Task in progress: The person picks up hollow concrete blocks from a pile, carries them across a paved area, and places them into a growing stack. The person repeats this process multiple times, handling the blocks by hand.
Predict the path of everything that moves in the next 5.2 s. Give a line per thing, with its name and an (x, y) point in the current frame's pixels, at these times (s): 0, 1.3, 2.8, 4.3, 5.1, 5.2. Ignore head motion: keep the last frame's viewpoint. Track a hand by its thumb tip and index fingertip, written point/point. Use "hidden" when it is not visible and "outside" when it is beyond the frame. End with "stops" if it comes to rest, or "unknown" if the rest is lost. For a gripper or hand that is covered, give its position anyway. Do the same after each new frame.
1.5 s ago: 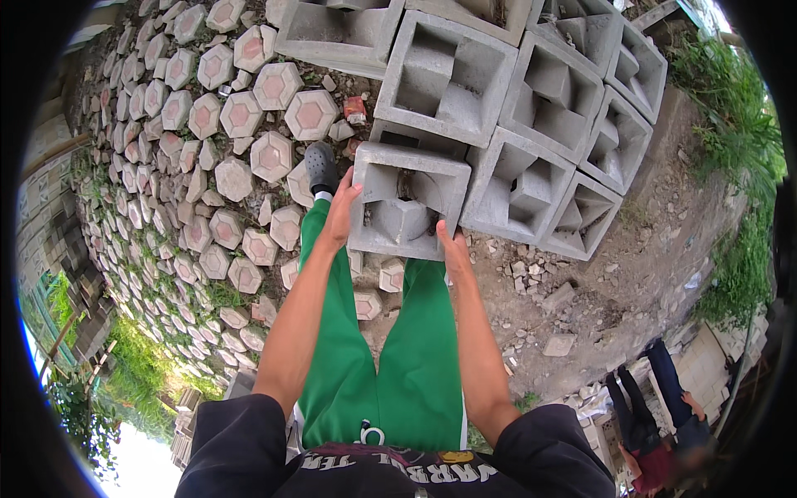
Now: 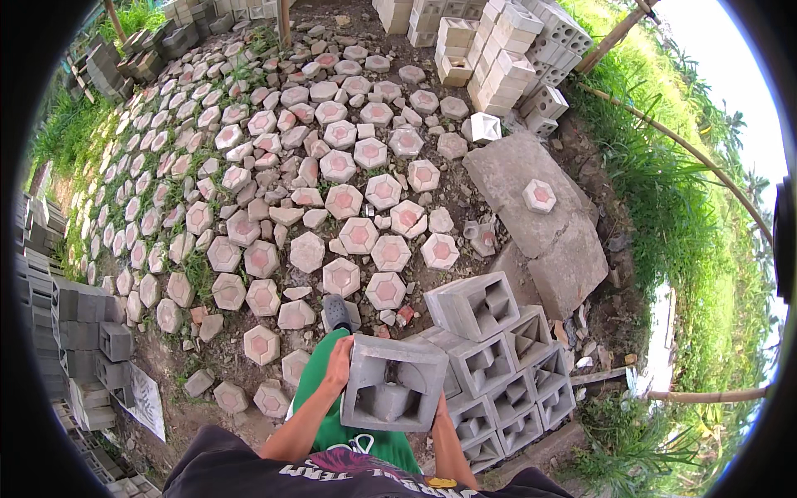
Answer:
gray square concrete block with curved insert: (394, 385) (291, 179) (165, 102) (145, 56) (162, 27) (161, 26)
left hand: (349, 338)/(358, 340) (221, 165)/(244, 166) (130, 112)/(143, 112) (125, 59)/(133, 61) (143, 33)/(151, 34) (143, 31)/(151, 32)
right hand: (442, 374)/(413, 376) (337, 135)/(322, 160) (189, 71)/(186, 92) (166, 36)/(162, 48) (177, 9)/(174, 21) (177, 9)/(174, 20)

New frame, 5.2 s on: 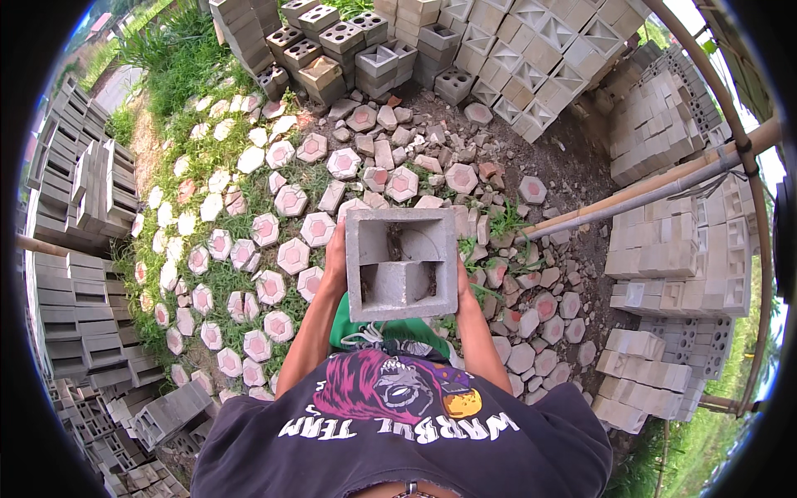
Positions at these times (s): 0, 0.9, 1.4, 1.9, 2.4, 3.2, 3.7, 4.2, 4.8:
gray square concrete block with curved insert: (401, 264) (373, 147) (409, 102) (442, 98) (450, 70) (449, 21) (458, 19) (454, 33) (450, 34)
left hand: (340, 222)/(359, 224) (329, 107)/(345, 118) (371, 64)/(382, 78) (404, 62)/(411, 75) (421, 40)/(422, 53) outside/(427, 9) (429, 6)/(432, 15) (433, 20)/(432, 29) (440, 18)/(436, 29)
right hand: (455, 242)/(430, 241) (422, 135)/(402, 141) (453, 97)/(434, 105) (483, 108)/(468, 111) (487, 90)/(475, 91) (480, 33)/(467, 38) (485, 22)/(471, 31) (469, 37)/(468, 49) (463, 42)/(464, 48)

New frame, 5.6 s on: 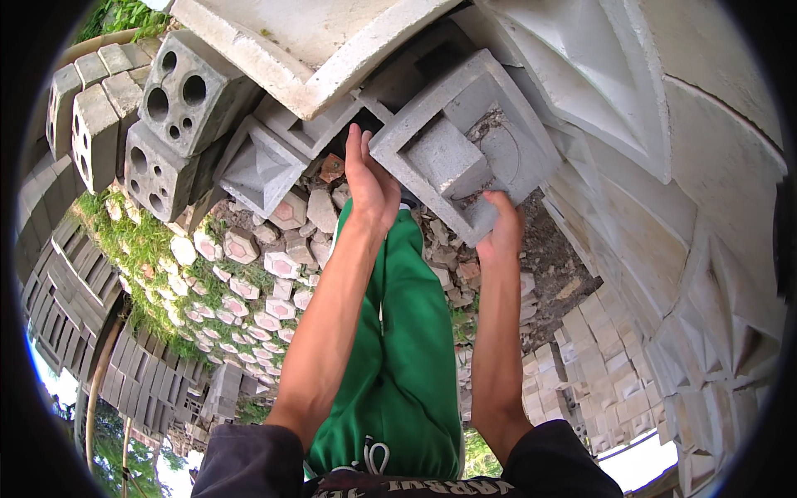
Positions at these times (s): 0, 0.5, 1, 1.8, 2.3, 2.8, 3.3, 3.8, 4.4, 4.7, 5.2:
gray square concrete block with curved insert: (464, 147) (467, 146) (467, 137) (464, 126) (451, 106) (453, 102) (455, 104) (450, 107) (459, 106) stops
left hand: (351, 128)/(373, 130) (363, 131)/(396, 122) (350, 118)/(392, 102) (350, 107)/(384, 90) (339, 102)/(368, 85) (333, 89)/(366, 71) (335, 89)/(368, 69) (357, 98)/(402, 80) (353, 123)/(376, 121) (417, 224)/(419, 211) (472, 336)/(448, 348)
right hand: (490, 192)/(496, 174) (541, 191)/(510, 168) unknown

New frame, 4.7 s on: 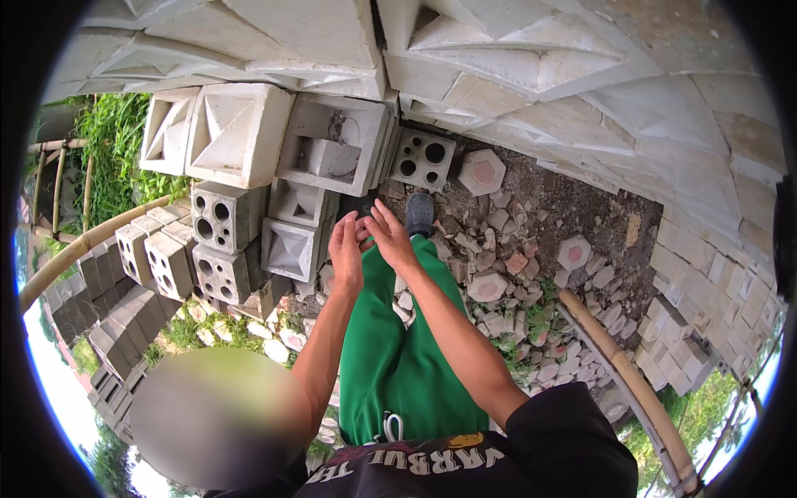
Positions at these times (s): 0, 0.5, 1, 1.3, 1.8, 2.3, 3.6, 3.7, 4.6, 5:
left hand: (348, 220)/(357, 214) (413, 273)/(410, 295) (432, 272)/(418, 282) (472, 302)/(459, 310) (573, 350)/(560, 351) (597, 390)/(589, 387) (561, 431)/(558, 424) (551, 444)/(549, 437) (533, 481)/(530, 478) (528, 484)/(525, 481)
right hand: (368, 219)/(378, 201) (460, 276)/(449, 269) (464, 338)/(440, 353) (483, 359)/(459, 366) (549, 379)/(540, 377) (560, 407)/(563, 401) (519, 445)/(518, 437) (514, 451)/(512, 444) (510, 482)/(510, 478) (510, 489)/(510, 485)

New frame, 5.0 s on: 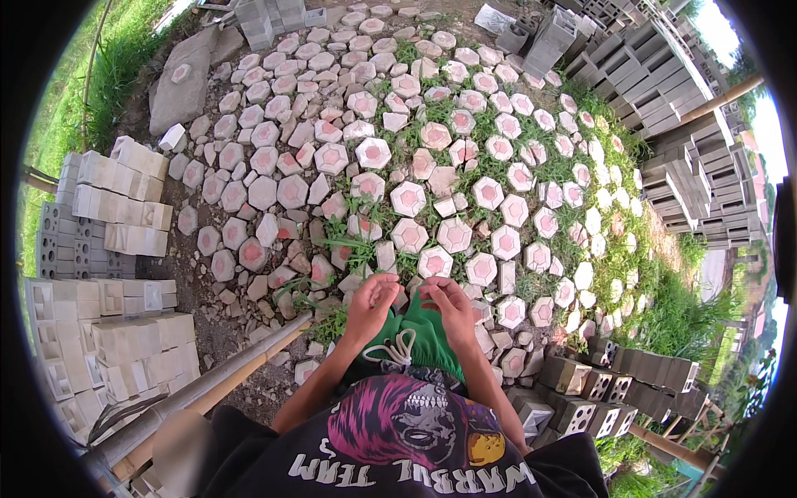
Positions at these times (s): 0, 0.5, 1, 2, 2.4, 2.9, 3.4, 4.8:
left hand: (394, 288)/(395, 280) (412, 216)/(412, 219) (431, 156)/(430, 161) (339, 62)/(341, 66) (335, 50)/(337, 53) (311, 6)/(326, 9) outside/(322, 5) outside
right hand: (435, 288)/(428, 282) (445, 213)/(438, 212) (462, 151)/(454, 152) (368, 57)/(364, 61) (356, 42)/(352, 47) (350, 5)/(347, 11) outside/(339, 4) outside

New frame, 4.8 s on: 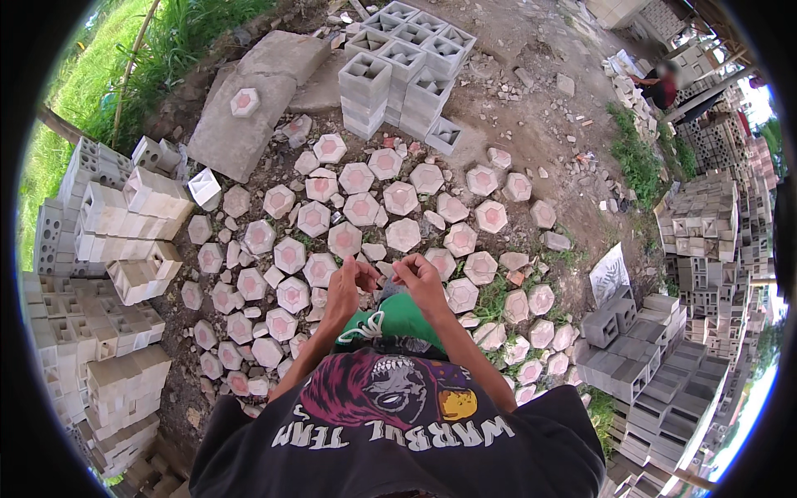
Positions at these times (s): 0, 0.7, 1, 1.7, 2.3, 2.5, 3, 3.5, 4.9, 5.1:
left hand: (346, 257)/(374, 279) (353, 166)/(366, 189) (346, 133)/(353, 144) (363, 84)/(371, 106) (372, 62)/(375, 69) (361, 51)/(363, 55) (355, 65)/(355, 67) (351, 76)/(344, 72) (348, 85)/(350, 77) (348, 88)/(350, 81)
right hand: (397, 264)/(398, 269) (395, 173)/(391, 193) (375, 137)/(371, 142) (396, 83)/(392, 102) (393, 62)/(392, 67) (387, 53)/(386, 56) (382, 67)/(382, 70) (380, 84)/(398, 88) (381, 86)/(391, 87) (382, 88)/(391, 89)

